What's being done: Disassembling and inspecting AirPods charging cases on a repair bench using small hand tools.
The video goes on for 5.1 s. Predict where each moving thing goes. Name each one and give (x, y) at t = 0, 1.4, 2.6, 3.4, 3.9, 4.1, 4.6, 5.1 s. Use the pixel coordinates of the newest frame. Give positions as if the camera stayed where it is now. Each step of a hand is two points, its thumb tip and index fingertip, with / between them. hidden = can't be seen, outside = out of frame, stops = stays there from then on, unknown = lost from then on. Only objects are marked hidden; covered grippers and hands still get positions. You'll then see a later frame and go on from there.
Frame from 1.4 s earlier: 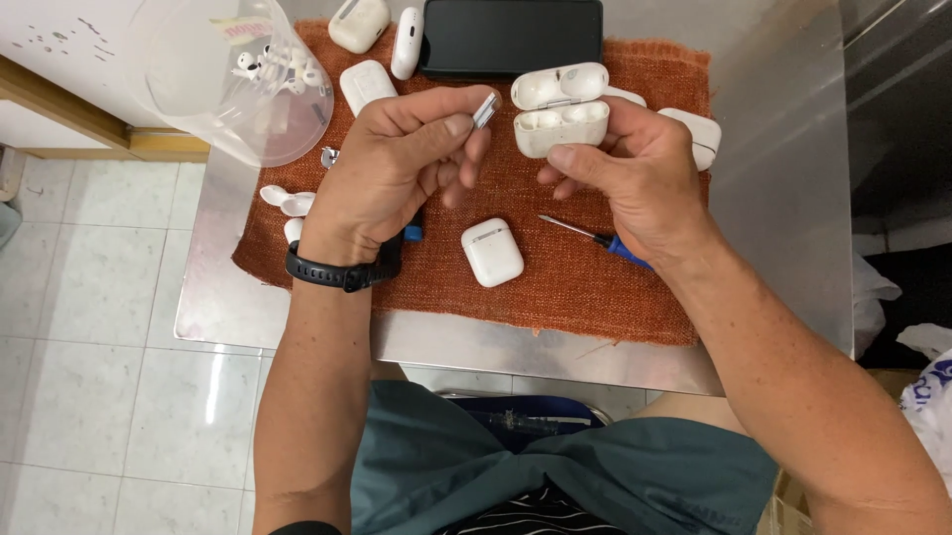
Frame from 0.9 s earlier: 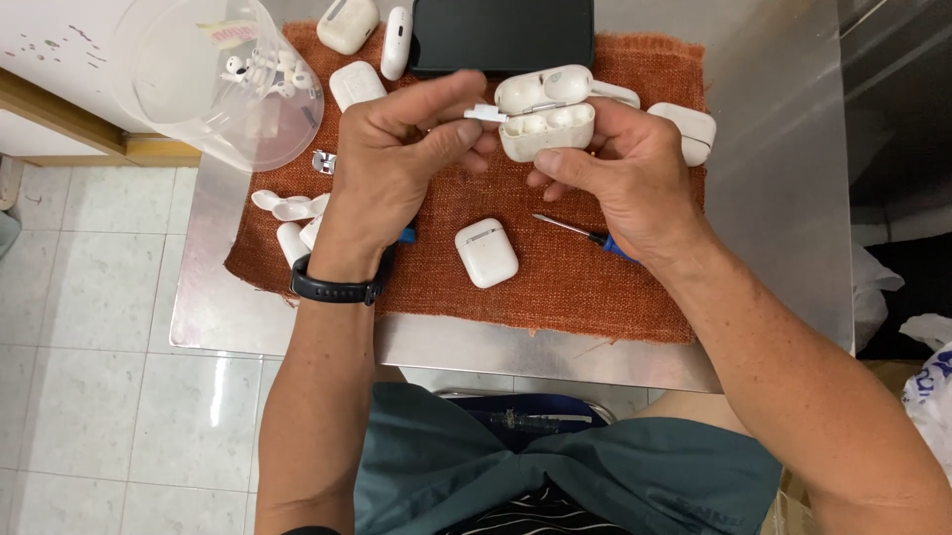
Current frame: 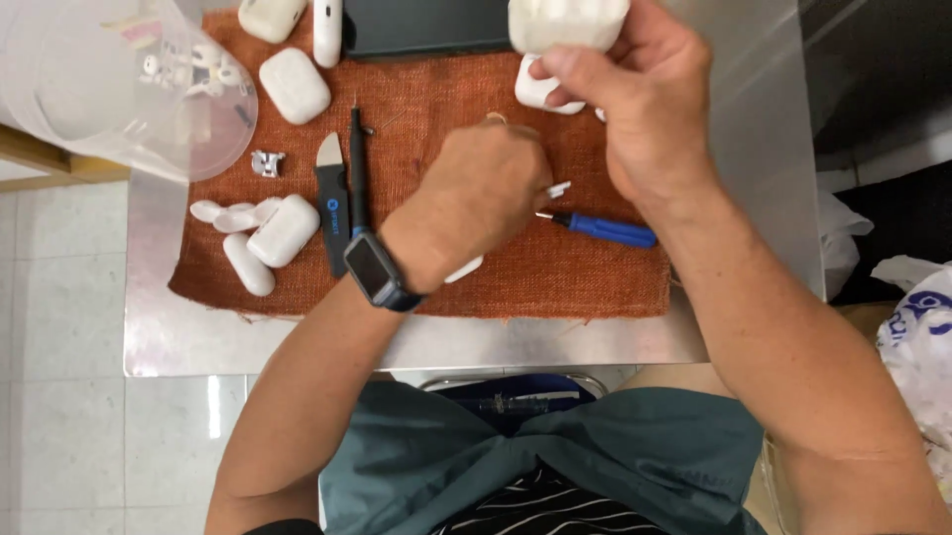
stained off-white AirPods Pro case: (567, 18) (508, 70) (508, 67) (498, 85) (492, 93) (494, 97) (491, 103) (487, 112)
small metal hinge piece: (558, 189) (444, 61) (449, 63) (430, 75) (420, 81) (412, 82) (427, 86) (450, 103)
left hand: (547, 177)/(520, 192) (445, 90)/(450, 38) (431, 70)/(432, 41) (408, 73)/(398, 22) (430, 96)/(425, 39) (423, 99)/(416, 6) (424, 96)/(422, 76) (443, 104)/(442, 85)
right hand: (546, 55)/(564, 24) (501, 121)/(500, 82) (502, 119)/(500, 77) (493, 138)/(491, 96) (489, 144)/(483, 98) (491, 146)/(483, 104) (486, 148)/(475, 96) (488, 149)/(475, 116)

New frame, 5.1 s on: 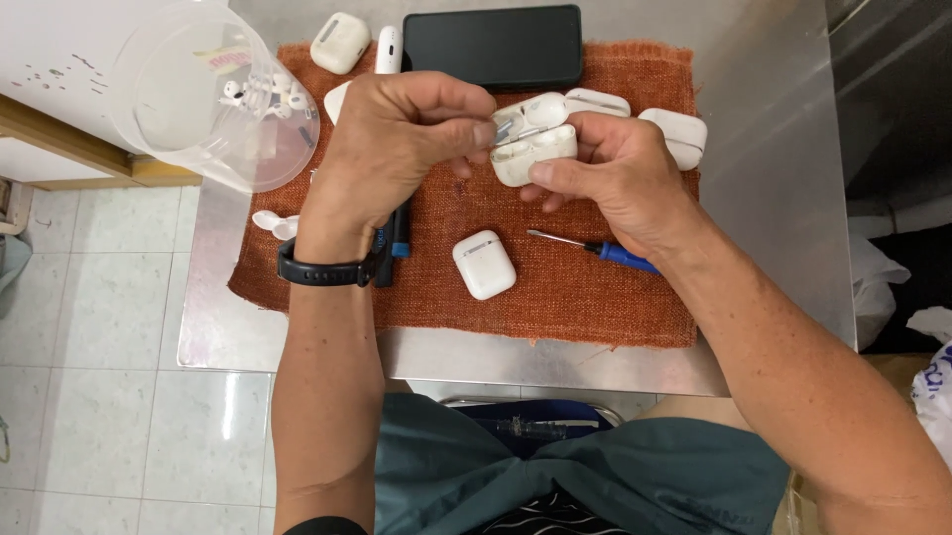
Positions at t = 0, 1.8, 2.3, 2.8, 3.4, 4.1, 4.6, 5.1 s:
stained off-white AirPods Pro case: (533, 140) (524, 175) stops
small metal hinge piece: (501, 131) (456, 212) stops
clean white AirPods case with gray hinge: (388, 51) (388, 51) (388, 51) (388, 37) (437, 65) (516, 106) (586, 62) (593, 46)
white AirPods Pro case with gray hinge: (336, 103) (336, 103) (336, 103) (336, 103) (336, 103) (336, 103) (359, 109) (407, 50)
left hand: (495, 131)/(495, 114) (353, 97)/(363, 91) (376, 65)/(369, 73) (419, 48)/(373, 15) (416, 67)/(420, 16) (515, 131)/(512, 55) (365, 117)/(363, 77) (364, 34)/(445, 7)

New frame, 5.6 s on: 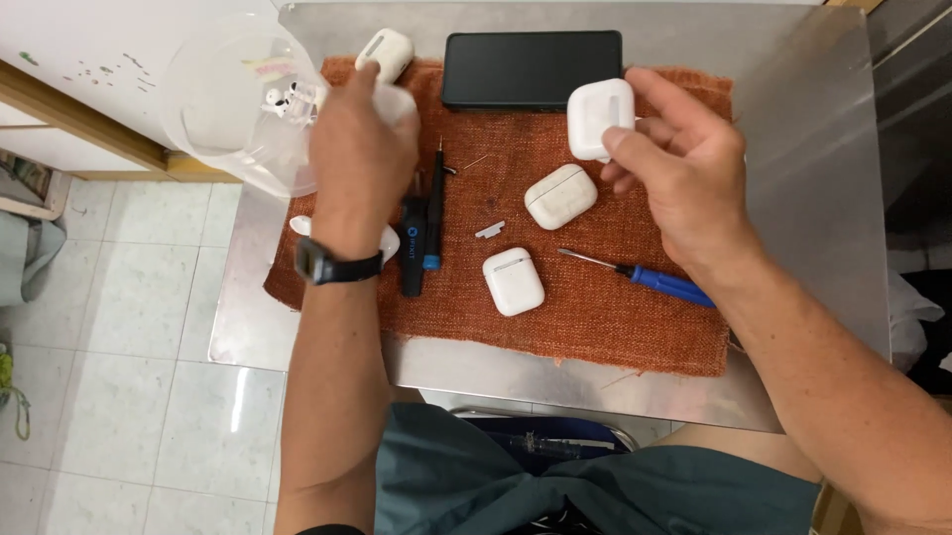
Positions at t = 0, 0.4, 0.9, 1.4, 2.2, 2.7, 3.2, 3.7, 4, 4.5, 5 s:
clean white AirPods case with gray hinge: (601, 119) (616, 106) (609, 109) (464, 148) (451, 140) stops
white AirPods Pro case with gray hinge: (393, 107) (387, 138) stops
yellowed AirPods case with gray hinge: (387, 53) (403, 46) (435, 35) (421, 88) (399, 108) (399, 108) (399, 108) hidden hidden hidden hidden
left hand: (405, 110)/(371, 65) (378, 59)/(379, 51) (443, 65)/outside (417, 98)/(401, 80) (514, 308)/(504, 247) (525, 309)/(505, 232) (520, 307)/(487, 244) (484, 291)/(477, 247) (479, 289)/(481, 258) (478, 287)/(475, 257) (475, 291)/(466, 254)
right hand: (607, 140)/(634, 72) (623, 129)/(650, 60) (619, 125)/(635, 62) (476, 151)/(460, 135) (665, 186)/(673, 164) (688, 202)/(686, 139) (506, 299)/(502, 289) (504, 300)/(492, 273) (507, 297)/(488, 247) (510, 303)/(495, 238) (509, 310)/(496, 249)

